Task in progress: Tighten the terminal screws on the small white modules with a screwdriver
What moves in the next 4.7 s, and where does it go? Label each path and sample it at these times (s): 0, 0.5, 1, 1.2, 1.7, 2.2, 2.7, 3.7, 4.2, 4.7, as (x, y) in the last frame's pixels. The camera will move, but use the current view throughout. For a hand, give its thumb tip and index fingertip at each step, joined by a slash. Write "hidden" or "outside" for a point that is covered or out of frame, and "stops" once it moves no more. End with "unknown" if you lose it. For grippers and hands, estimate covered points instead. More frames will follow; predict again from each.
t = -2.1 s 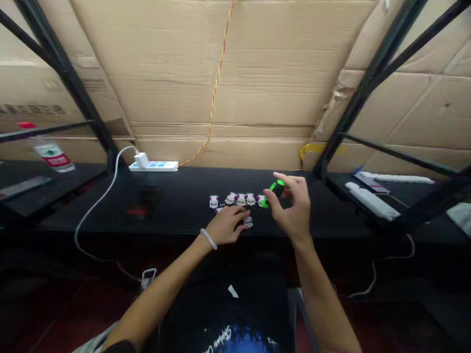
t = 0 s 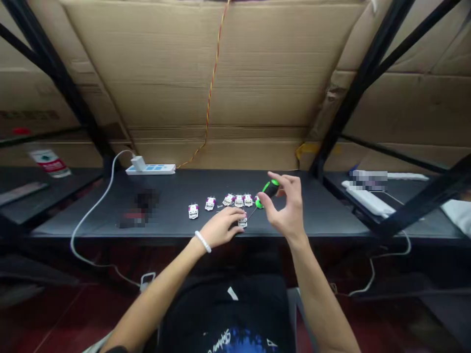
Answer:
green and black screwdriver: (266, 193) (263, 194) (262, 191) (263, 193) (265, 191) (265, 191) (268, 190) (279, 185) (279, 186) (256, 193)
small white and pink module: (242, 222) (243, 222) (242, 222) (243, 221) (242, 222) (242, 222) (240, 218) (236, 214) (235, 219) (235, 223)
left hand: (244, 229)/(249, 220) (244, 227)/(248, 220) (243, 227)/(248, 222) (245, 228)/(249, 223) (245, 227)/(248, 223) (245, 227)/(248, 224) (243, 223)/(243, 226) (245, 218)/(243, 222) (241, 220)/(248, 215) (235, 231)/(241, 217)
right hand: (264, 192)/(267, 173) (258, 194)/(264, 173) (266, 193)/(269, 169) (259, 194)/(265, 174) (267, 192)/(271, 168) (268, 192)/(272, 168) (271, 192)/(277, 167) (281, 189)/(287, 165) (281, 188)/(288, 166) (253, 195)/(261, 177)

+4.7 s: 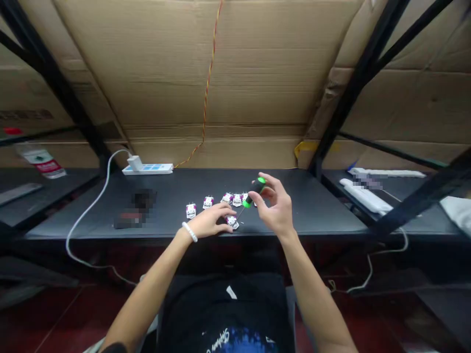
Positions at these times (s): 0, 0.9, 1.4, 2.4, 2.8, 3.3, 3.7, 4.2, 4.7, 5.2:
green and black screwdriver: (253, 192) (251, 195) (246, 196) (243, 198) (247, 197) (247, 199) (244, 200) (247, 196) (248, 194) (251, 192)
right hand: (250, 194)/(258, 176) (249, 197)/(254, 176) (249, 201)/(247, 177) (249, 201)/(244, 178) (250, 198)/(247, 176) (243, 199)/(249, 181) (242, 202)/(245, 182) (244, 197)/(249, 177) (251, 194)/(252, 174) (259, 193)/(258, 169)

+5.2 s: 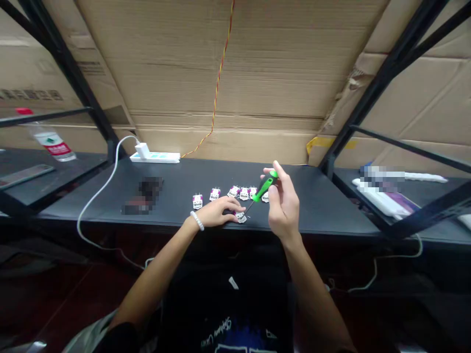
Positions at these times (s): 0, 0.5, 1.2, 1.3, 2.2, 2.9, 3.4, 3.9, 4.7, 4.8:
right hand: (272, 187)/(274, 162) (263, 189)/(268, 164) (264, 188)/(270, 162) (266, 187)/(273, 161) (268, 193)/(274, 165) (261, 191)/(278, 164) stops

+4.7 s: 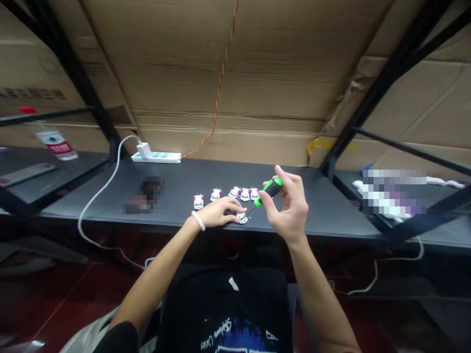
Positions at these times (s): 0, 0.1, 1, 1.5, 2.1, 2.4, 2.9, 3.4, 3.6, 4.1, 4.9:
green and black screwdriver: (267, 191) (267, 191) (267, 192) (265, 190) (264, 188) (266, 186) (264, 187) (268, 185) (274, 183) (290, 180) (291, 180)
small white and pink module: (242, 218) (242, 217) (242, 217) (242, 217) (242, 217) (242, 218) (242, 217) (242, 218) (242, 217) (239, 215) (235, 209)
left hand: (241, 221)/(248, 214) (241, 221)/(248, 213) (241, 222)/(248, 213) (241, 221)/(248, 213) (241, 221)/(247, 214) (241, 221)/(248, 213) (241, 222)/(248, 213) (241, 222)/(247, 214) (241, 220)/(247, 216) (239, 216)/(240, 221) (232, 211)/(233, 216)
right hand: (261, 193)/(276, 167) (262, 193)/(276, 167) (262, 194)/(277, 167) (264, 195)/(279, 166) (261, 192)/(270, 169) (266, 189)/(274, 166) (264, 190)/(272, 167) (267, 188)/(277, 166) (273, 186)/(286, 164) (288, 182)/(305, 161) (288, 183)/(304, 161)

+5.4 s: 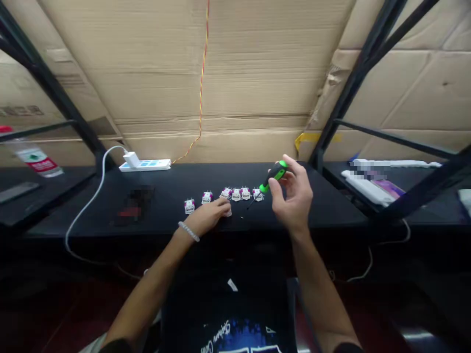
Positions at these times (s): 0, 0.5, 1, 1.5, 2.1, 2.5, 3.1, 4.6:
green and black screwdriver: (272, 177) (272, 177) (273, 177) (271, 178) (263, 182) (269, 181) (281, 178) (255, 185)
small white and pink module: (227, 211) (227, 210) (228, 213) (227, 213) (234, 219) (239, 214) (247, 208) (244, 207)
small white and pink module: (189, 206) (189, 206) (189, 206) (189, 206) (189, 206) (189, 206) (189, 206) (232, 215)
left hand: (227, 212)/(227, 218) (229, 212)/(228, 216) (235, 212)/(231, 214) (236, 218)/(237, 205) (237, 221)/(245, 216) (243, 221)/(247, 221) (250, 213)/(256, 203) (233, 225)/(230, 213)
right hand: (270, 180)/(281, 157) (270, 181)/(282, 157) (271, 181)/(281, 158) (269, 182)/(278, 158) (260, 184)/(263, 164) (267, 182)/(270, 161) (280, 179)/(286, 158) (250, 188)/(259, 169)

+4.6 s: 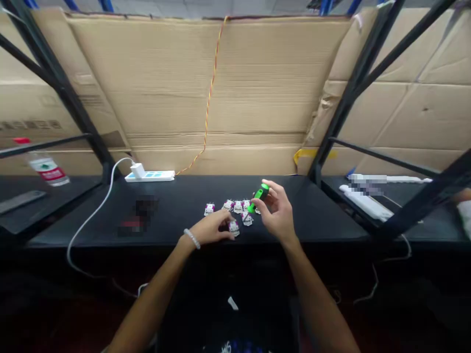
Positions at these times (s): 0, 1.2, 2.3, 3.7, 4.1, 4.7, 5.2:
green and black screwdriver: (258, 198) (246, 204) (251, 204) stops
right hand: (253, 201)/(261, 183) (251, 209)/(248, 187) (252, 206)/(253, 187) (258, 202)/(256, 180) stops

